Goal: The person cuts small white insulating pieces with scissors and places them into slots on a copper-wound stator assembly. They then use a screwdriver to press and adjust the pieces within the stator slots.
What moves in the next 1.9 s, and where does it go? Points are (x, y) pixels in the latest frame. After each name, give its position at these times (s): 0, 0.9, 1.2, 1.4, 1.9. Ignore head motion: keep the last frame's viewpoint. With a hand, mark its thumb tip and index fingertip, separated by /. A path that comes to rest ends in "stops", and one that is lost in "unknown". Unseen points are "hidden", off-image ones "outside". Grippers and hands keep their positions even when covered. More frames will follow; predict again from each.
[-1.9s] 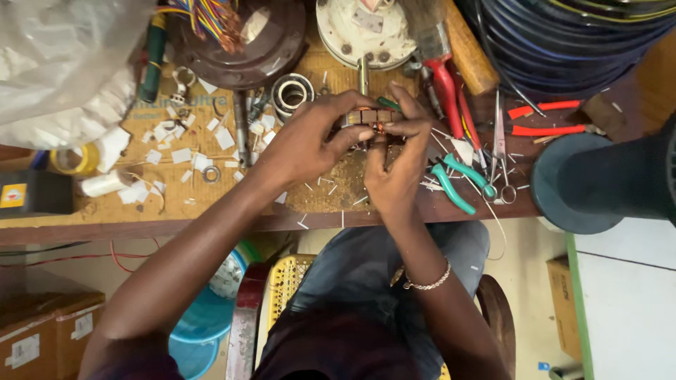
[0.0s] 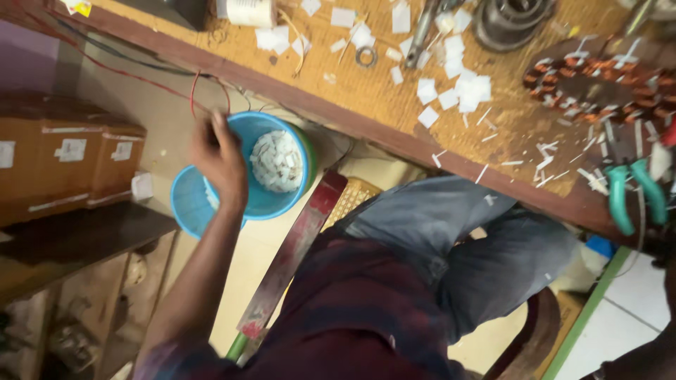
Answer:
metal scissors: hidden (671, 331) outside outside (646, 301)
left hand: (217, 114)/(230, 127) (317, 166)/(316, 148) (318, 155)/(319, 126) (321, 145)/(321, 151) (335, 174)/(336, 164)
right hand: (639, 280)/(660, 272) (602, 313)/(628, 317) (586, 301)/(620, 310) (605, 290)/(627, 298) (573, 278)/(586, 280)

